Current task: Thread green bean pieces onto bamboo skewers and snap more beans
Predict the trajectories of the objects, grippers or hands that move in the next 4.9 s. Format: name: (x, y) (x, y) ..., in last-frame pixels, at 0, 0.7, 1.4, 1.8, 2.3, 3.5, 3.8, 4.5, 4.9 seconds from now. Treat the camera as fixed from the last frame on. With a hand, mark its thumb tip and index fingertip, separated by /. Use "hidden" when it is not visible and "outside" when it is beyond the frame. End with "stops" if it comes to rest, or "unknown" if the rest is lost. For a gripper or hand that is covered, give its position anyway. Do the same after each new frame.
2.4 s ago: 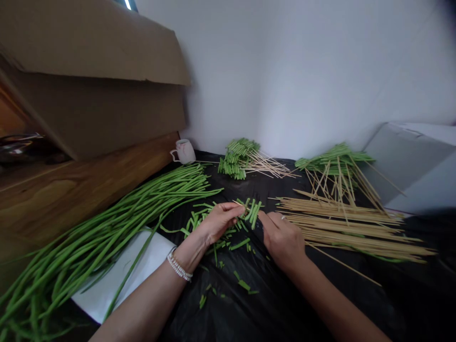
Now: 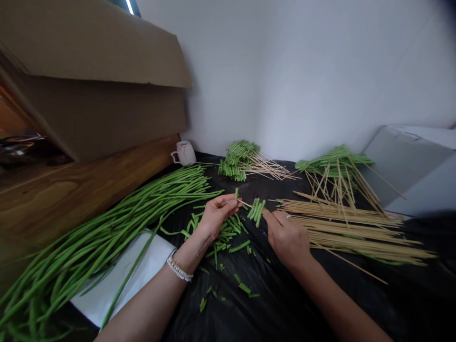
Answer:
green bean piece: (237, 195) (237, 195) (237, 199) (239, 201) (248, 207) hidden hidden hidden hidden
left hand: (240, 202)/(238, 197) (239, 200)/(239, 197) (236, 204)/(238, 200) (239, 207)/(239, 205) (243, 206)/(245, 207) (235, 202)/(235, 198) stops

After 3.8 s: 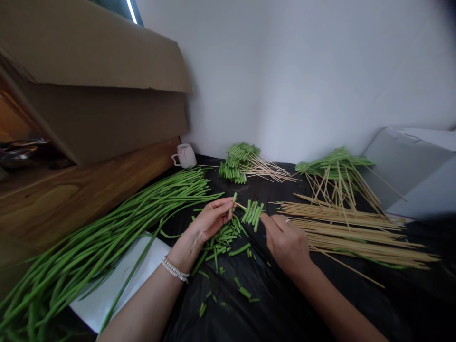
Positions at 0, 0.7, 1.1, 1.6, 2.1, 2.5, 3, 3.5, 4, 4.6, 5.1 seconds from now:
green bean piece: (233, 204) (235, 201) (237, 200) (237, 204) (243, 212) hidden hidden hidden hidden hidden hidden
green bean piece: hidden hidden hidden hidden hidden hidden hidden (233, 204) (233, 203) (237, 202) (243, 210)
left hand: (234, 205)/(234, 200) (236, 206)/(233, 200) (237, 205)/(235, 201) (238, 209)/(237, 206) (244, 214)/(243, 213) (227, 213)/(229, 212) (225, 217)/(226, 218) (234, 204)/(236, 202) (234, 204)/(235, 200) (237, 205)/(236, 204) (243, 212)/(241, 211)

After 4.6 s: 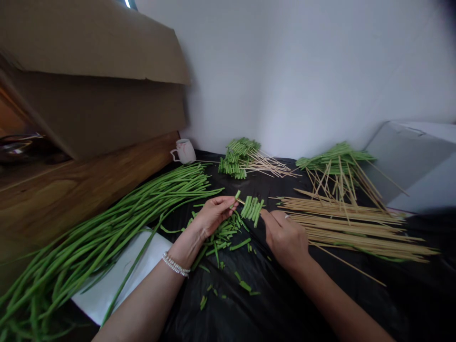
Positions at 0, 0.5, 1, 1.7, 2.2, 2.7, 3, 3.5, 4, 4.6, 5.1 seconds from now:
green bean piece: (237, 197) (243, 204) hidden hidden hidden hidden hidden hidden hidden hidden hidden
left hand: (237, 200)/(236, 199) (243, 206)/(241, 206) (229, 223)/(222, 223) (233, 198)/(230, 199) (233, 201)/(234, 195) (233, 202)/(233, 195) (234, 202)/(233, 195) (236, 205)/(235, 199) (236, 205)/(235, 203) (229, 204)/(228, 205) (222, 216)/(223, 217)

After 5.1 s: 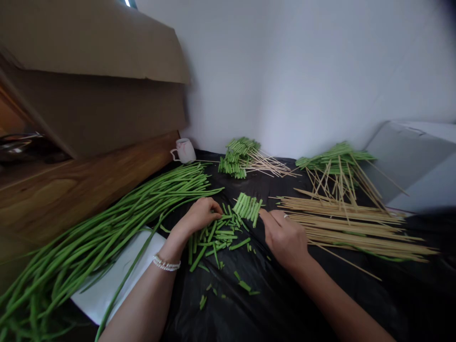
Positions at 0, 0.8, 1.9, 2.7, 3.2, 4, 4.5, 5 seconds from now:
left hand: (221, 216)/(222, 216) (231, 199)/(230, 196) (234, 202)/(232, 199) (236, 218)/(234, 217) (227, 237)/(228, 233) (231, 199)/(232, 195) stops

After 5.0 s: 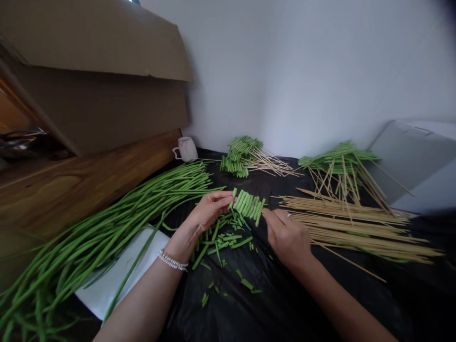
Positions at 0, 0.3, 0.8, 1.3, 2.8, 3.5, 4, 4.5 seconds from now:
bamboo skewer with green bean pieces: (252, 206) (251, 206) (250, 207) (251, 207) (318, 164) (344, 146) hidden hidden
left hand: (235, 199)/(235, 194) (236, 200)/(237, 195) (237, 202)/(236, 198) (238, 203)/(237, 201) (224, 186)/(225, 184) (227, 189)/(228, 187) (227, 189)/(227, 187) (233, 200)/(232, 202)
right hand: (269, 217)/(263, 211) (270, 218)/(262, 212) (268, 219)/(261, 212) (270, 219)/(262, 212) (313, 192)/(312, 189) (344, 187)/(361, 174) (305, 207)/(303, 212) (300, 208)/(298, 209)

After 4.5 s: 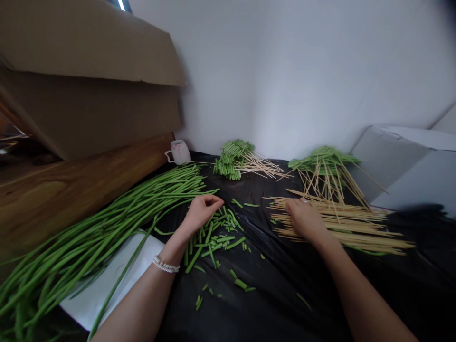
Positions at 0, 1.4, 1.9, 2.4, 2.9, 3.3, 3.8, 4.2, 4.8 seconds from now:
bamboo skewer: (285, 202) (256, 211) (249, 212) (250, 212) (250, 212) (250, 214) (250, 214) (249, 214) (248, 218)
green bean piece: hidden hidden (227, 204) (229, 204) (228, 204) (229, 205) (231, 205) (230, 206) (241, 214)
left hand: (225, 202)/(224, 204) (219, 231)/(214, 229) (230, 203)/(230, 203) (229, 206)/(233, 200) (231, 206)/(234, 201) (231, 207)/(234, 203) (232, 206)/(232, 204) (232, 208)/(231, 207) (241, 216)/(241, 214)
right hand: (290, 208)/(288, 209) (267, 217)/(256, 210) (260, 219)/(251, 209) (261, 219)/(252, 209) (260, 219)/(251, 209) (259, 220)/(250, 210) (259, 220)/(251, 211) (260, 221)/(251, 213) (254, 223)/(246, 215)

